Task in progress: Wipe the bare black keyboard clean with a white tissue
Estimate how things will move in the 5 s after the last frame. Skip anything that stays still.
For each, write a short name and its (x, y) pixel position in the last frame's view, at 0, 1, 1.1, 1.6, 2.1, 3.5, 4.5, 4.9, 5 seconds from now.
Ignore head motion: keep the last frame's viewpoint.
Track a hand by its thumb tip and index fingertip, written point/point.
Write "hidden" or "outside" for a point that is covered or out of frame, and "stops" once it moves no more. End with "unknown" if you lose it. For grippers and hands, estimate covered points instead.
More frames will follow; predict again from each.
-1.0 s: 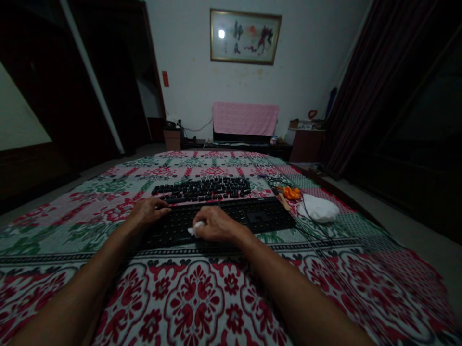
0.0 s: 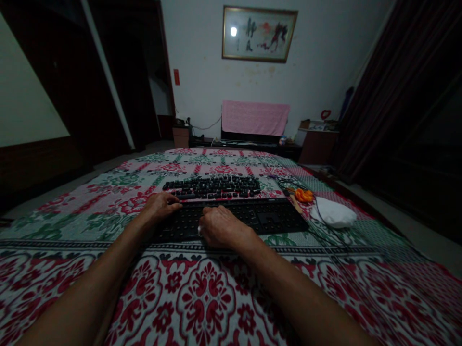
crumpled white tissue: (200, 231) (202, 224) (202, 224) (201, 222) (215, 212) (208, 222) (212, 224) (211, 224) (206, 221)
right hand: (203, 228)/(206, 229) (203, 225)/(203, 224) (203, 225)/(204, 224) (204, 224)/(206, 224) (214, 211)/(214, 212) (211, 224)/(214, 224) (214, 226)/(210, 225) (214, 226)/(209, 225) (211, 224)/(205, 223)

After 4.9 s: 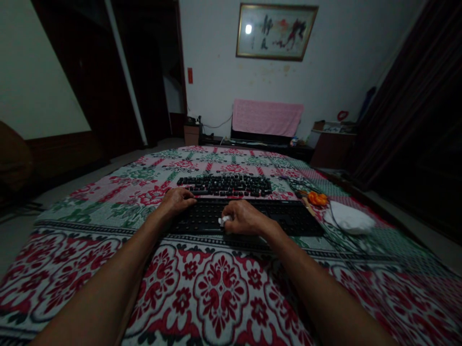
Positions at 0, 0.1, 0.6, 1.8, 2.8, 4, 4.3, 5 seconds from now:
crumpled white tissue: (224, 220) (220, 217) (217, 222) (218, 225) (232, 203) (228, 209) (230, 213) (242, 215)
left hand: (194, 200)/(193, 199) (194, 200)/(193, 199) (194, 200)/(193, 199) (201, 200)/(202, 198) (201, 201)/(203, 198) (231, 209)/(232, 209) (232, 214)/(233, 216) (240, 216)/(237, 218)
right hand: (227, 222)/(222, 220) (224, 220)/(219, 218) (221, 224)/(216, 223) (224, 227)/(219, 224) (233, 206)/(228, 205) (244, 202)/(240, 199) (253, 209)/(247, 208) (253, 210)/(247, 209)

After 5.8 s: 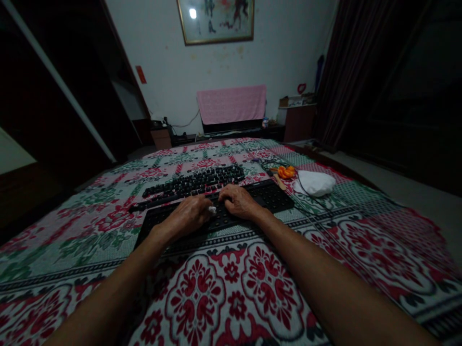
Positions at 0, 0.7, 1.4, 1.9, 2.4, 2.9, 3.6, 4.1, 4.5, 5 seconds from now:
crumpled white tissue: (212, 210) (215, 217) (211, 216) (178, 207) (153, 209) (154, 209) (183, 207) (205, 206) (205, 214) (209, 215)
bare black keyboard: (215, 211) (215, 211) (215, 211) (215, 211) (215, 211) (212, 213) (201, 212) stops
left hand: (210, 212)/(211, 213) (213, 218)/(216, 220) (209, 219)/(210, 221) (181, 210)/(182, 213) (154, 211)/(152, 212) (156, 211)/(151, 214) unknown
right hand: (228, 201)/(219, 202) (228, 201)/(219, 203) (228, 201)/(219, 203) (228, 200)/(219, 201) (239, 193)/(234, 190) (236, 195)/(233, 192) (224, 195)/(222, 194) stops

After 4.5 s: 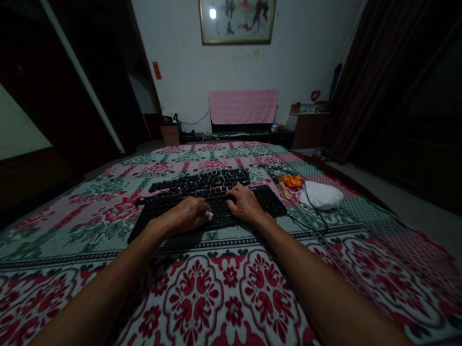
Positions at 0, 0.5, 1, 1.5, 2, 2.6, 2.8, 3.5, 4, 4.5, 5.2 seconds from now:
crumpled white tissue: (209, 215) (213, 217) (214, 218) (211, 221) (210, 220) (207, 220) (206, 218) (208, 217) (196, 206) (198, 206) (210, 211)
left hand: (208, 214)/(212, 215) (212, 214)/(214, 217) (213, 216)/(218, 218) (207, 218)/(213, 221) (206, 221)/(213, 224) (200, 221)/(205, 227) (199, 219)/(204, 223) (203, 218)/(208, 221) (195, 206)/(198, 207) (193, 207)/(199, 207) (208, 212)/(212, 213)
right hand: (229, 200)/(226, 196) (229, 200)/(226, 196) (230, 200)/(226, 196) (229, 200)/(226, 196) (229, 201)/(226, 196) (230, 201)/(226, 196) (230, 200)/(226, 197) (230, 201)/(226, 196) (230, 200)/(226, 196) (230, 200)/(226, 196) (242, 202)/(239, 197)

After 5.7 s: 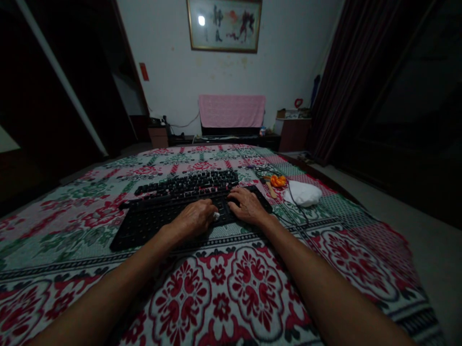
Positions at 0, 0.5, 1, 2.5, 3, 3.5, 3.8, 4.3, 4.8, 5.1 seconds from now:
crumpled white tissue: (216, 215) (219, 218) (221, 216) (209, 205) (206, 197) (209, 198) (223, 192) (217, 208) (208, 213) (218, 210)
left hand: (211, 216)/(213, 218) (215, 217)/(217, 220) (217, 215)/(220, 216) (212, 206)/(214, 205) (211, 200)/(209, 198) (208, 200)/(211, 200) (200, 203)/(203, 200) (196, 207)/(200, 209) stops
right hand: (230, 204)/(227, 199) (230, 204)/(227, 199) (230, 204)/(227, 199) (228, 199)/(225, 199) (212, 202)/(209, 201) (210, 196)/(213, 199) (223, 193)/(223, 193) (222, 212)/(216, 212) (216, 217)/(209, 218) (225, 213)/(220, 214)

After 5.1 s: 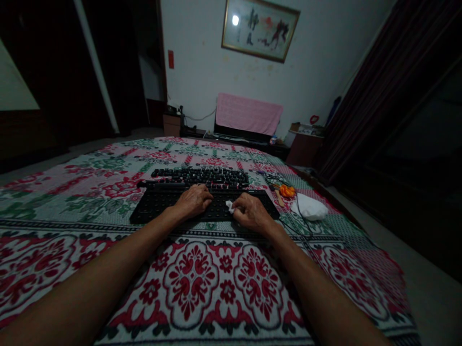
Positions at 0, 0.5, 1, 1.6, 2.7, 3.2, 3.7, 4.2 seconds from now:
crumpled white tissue: (230, 206) (229, 208) (232, 207) (234, 206) (248, 201) (240, 207) (235, 204) (253, 198)
right hand: (236, 210)/(231, 210) (238, 213)/(234, 214) (240, 212)/(236, 213) (240, 210)/(236, 212) (252, 200)/(249, 205) (246, 211)/(242, 214) (240, 211)/(235, 212) (259, 199)/(254, 201)

